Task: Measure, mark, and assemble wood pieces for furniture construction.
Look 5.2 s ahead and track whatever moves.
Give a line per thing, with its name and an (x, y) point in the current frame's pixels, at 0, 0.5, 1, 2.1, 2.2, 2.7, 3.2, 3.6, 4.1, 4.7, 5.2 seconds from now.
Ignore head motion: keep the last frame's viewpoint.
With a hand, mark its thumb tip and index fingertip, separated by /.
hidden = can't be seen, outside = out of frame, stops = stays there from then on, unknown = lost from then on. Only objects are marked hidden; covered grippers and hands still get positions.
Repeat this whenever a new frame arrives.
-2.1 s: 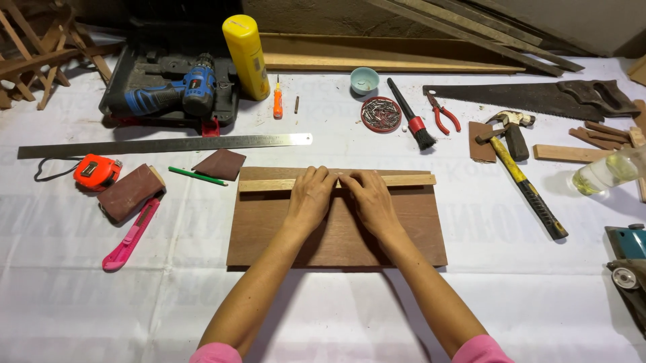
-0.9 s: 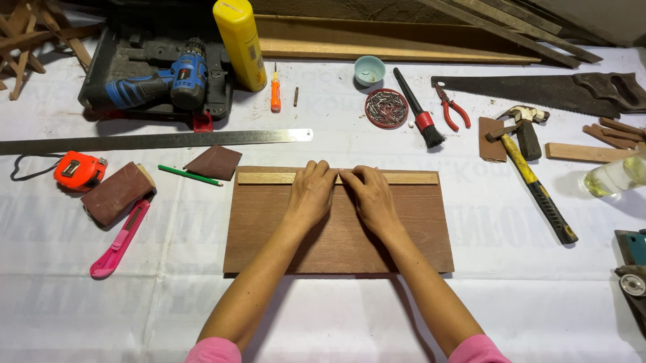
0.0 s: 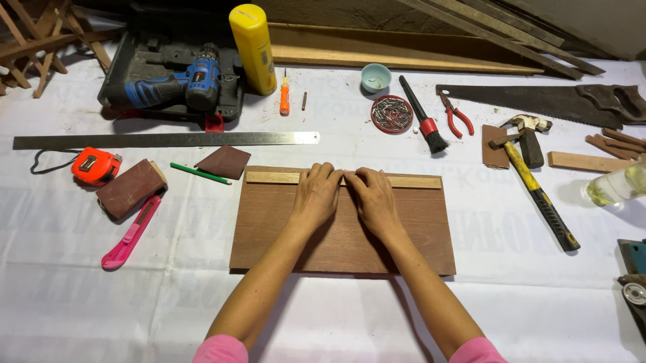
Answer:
long pale wood strip: (343, 179) (354, 158) stops
left hand: (335, 183)/(339, 174) (306, 195)/(305, 180) (217, 221)/(212, 205) (36, 247)/(32, 232) (20, 250)/(15, 234) outside outside outside outside outside (72, 185)/(54, 155)
right hand: (356, 189)/(347, 173) (314, 198)/(311, 179) (228, 219)/(216, 201) (44, 248)/(21, 232) (29, 250)/(9, 235) outside outside outside outside outside (76, 180)/(53, 156)

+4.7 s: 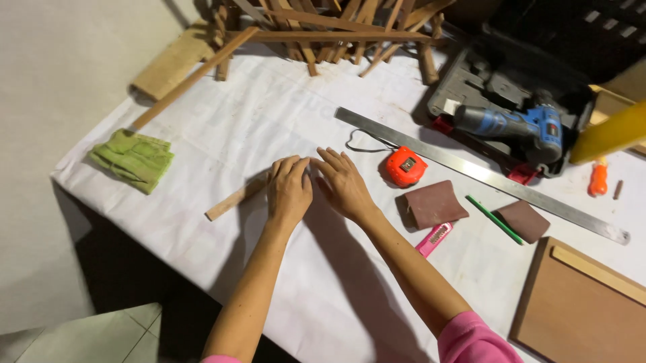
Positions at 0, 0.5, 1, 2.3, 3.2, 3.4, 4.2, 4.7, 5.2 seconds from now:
orange tape measure: (405, 167) (405, 167) (405, 168) (564, 295) outside outside outside outside outside
left hand: (306, 179)/(308, 160) (392, 185)/(399, 155) (401, 187)/(409, 155) (552, 316)/(564, 258) outside outside outside outside outside
right hand: (321, 181)/(313, 158) (403, 185)/(406, 160) (405, 182)/(417, 156) (566, 307)/(600, 267) outside outside outside outside outside

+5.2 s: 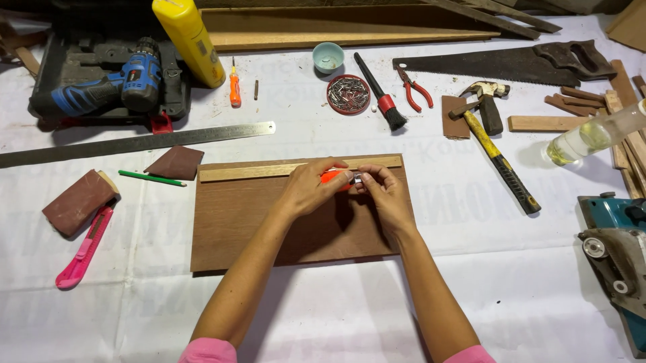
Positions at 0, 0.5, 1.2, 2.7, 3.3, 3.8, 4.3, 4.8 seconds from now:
orange tape measure: (336, 178) (352, 168) (380, 153) (171, 187) (143, 185) (210, 173) (337, 155) (393, 150)
green pencil: (151, 178) (151, 178) (151, 178) (151, 178) (136, 178) (237, 128) (374, 119) (413, 127)
left hand: (350, 176)/(340, 170) (356, 184)/(356, 164) (382, 168)/(383, 140) (180, 204)/(153, 165) (152, 196)/(125, 168) (217, 187)/(205, 152) (340, 168)/(344, 146) (394, 161)/(402, 142)
right hand: (364, 177)/(360, 169) (376, 174)/(379, 163) (404, 162)/(401, 150) (193, 178)/(186, 169) (176, 179)/(174, 174) (246, 148)/(241, 136) (373, 154)/(363, 143) (415, 152)/(412, 136)

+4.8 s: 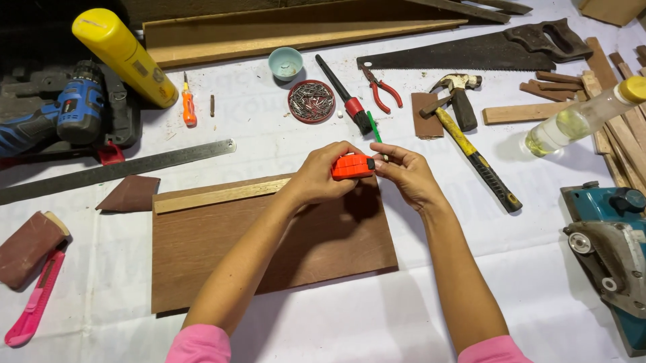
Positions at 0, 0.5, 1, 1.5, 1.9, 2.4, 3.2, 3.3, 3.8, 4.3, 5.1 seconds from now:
orange tape measure: (351, 166) (352, 167) (357, 167) (358, 168) (359, 169) (355, 167) (304, 174) (302, 174) (294, 175) (253, 183) (224, 189)
green pencil: (376, 134) (373, 128) (375, 128) (380, 131) (382, 134) (356, 141) (349, 146) (337, 148) (310, 157) stops
left hand: (351, 181)/(358, 159) (352, 179)/(356, 157) (357, 180)/(359, 156) (357, 181)/(358, 157) (357, 182)/(357, 158) (349, 182)/(349, 157) (299, 191)/(300, 165) (298, 192)/(300, 166) (288, 192)/(290, 164) (247, 199)/(250, 174) (217, 205)/(220, 178)
right hand: (376, 165)/(373, 147) (378, 162)/(372, 152) (378, 161)/(373, 151) (377, 161)/(373, 152) (378, 164)/(374, 155) (379, 168)/(372, 161) (374, 170)/(362, 162) (360, 170)/(351, 161) (318, 183)/(319, 169) (307, 187)/(318, 173) (288, 189)/(313, 176)

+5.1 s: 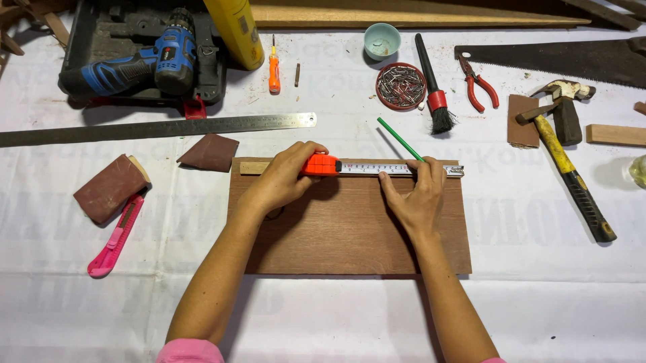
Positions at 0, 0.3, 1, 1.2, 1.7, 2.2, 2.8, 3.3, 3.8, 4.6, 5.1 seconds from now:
orange tape measure: (321, 164) (317, 166) (313, 162) (314, 162) (314, 162) (314, 163) (295, 162) (262, 162) (254, 162) (245, 162) (242, 161)
green pencil: (402, 140) (402, 139) (374, 152) (341, 163) (346, 167) (339, 143) (337, 152) (337, 149) (337, 148) (335, 147) (262, 140)
left hand: (314, 179)/(323, 153) (309, 180)/(320, 154) (309, 176)/(322, 147) (308, 177)/(322, 147) (306, 179)/(322, 147) (307, 178)/(321, 148) (292, 179)/(303, 148) (259, 180)/(269, 149) (251, 179)/(261, 149) (238, 178)/(250, 147) (232, 177)/(247, 144)
right hand: (382, 175)/(408, 166) (380, 178)/(409, 167) (370, 191)/(381, 178) (348, 199)/(352, 181) (367, 199)/(355, 186) (350, 180)/(343, 169) (351, 181)/(343, 170) (350, 179)/(343, 170) (348, 181)/(343, 169) (336, 183)/(342, 169) (262, 182)/(272, 161)

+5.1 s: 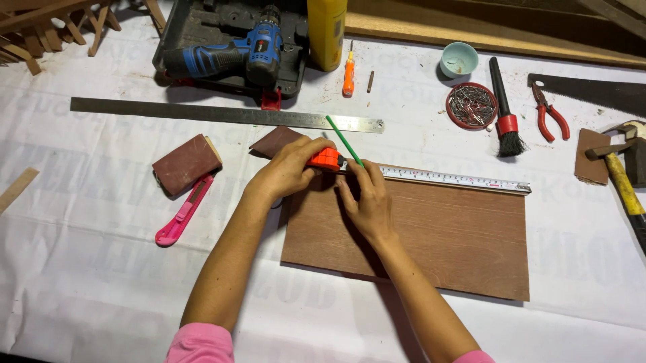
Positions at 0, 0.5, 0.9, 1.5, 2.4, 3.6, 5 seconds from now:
orange tape measure: (323, 158) (306, 154) (299, 156) (312, 159) (314, 161) (315, 161) (307, 160)
green pencil: (345, 141) (334, 150) (334, 150) (347, 142) (377, 100) (397, 141) (397, 139)
left hand: (310, 172)/(331, 143) (296, 168)/(312, 140) (299, 173)/(304, 142) (313, 168)/(318, 156) (308, 169)/(315, 158) (311, 162)/(317, 154) (308, 169)/(308, 156)
right hand: (339, 180)/(350, 162) (343, 179)/(347, 168) (342, 180)/(348, 168) (364, 174)/(359, 162) (389, 137)/(374, 124) (367, 157)/(366, 156) (367, 156)/(368, 156)

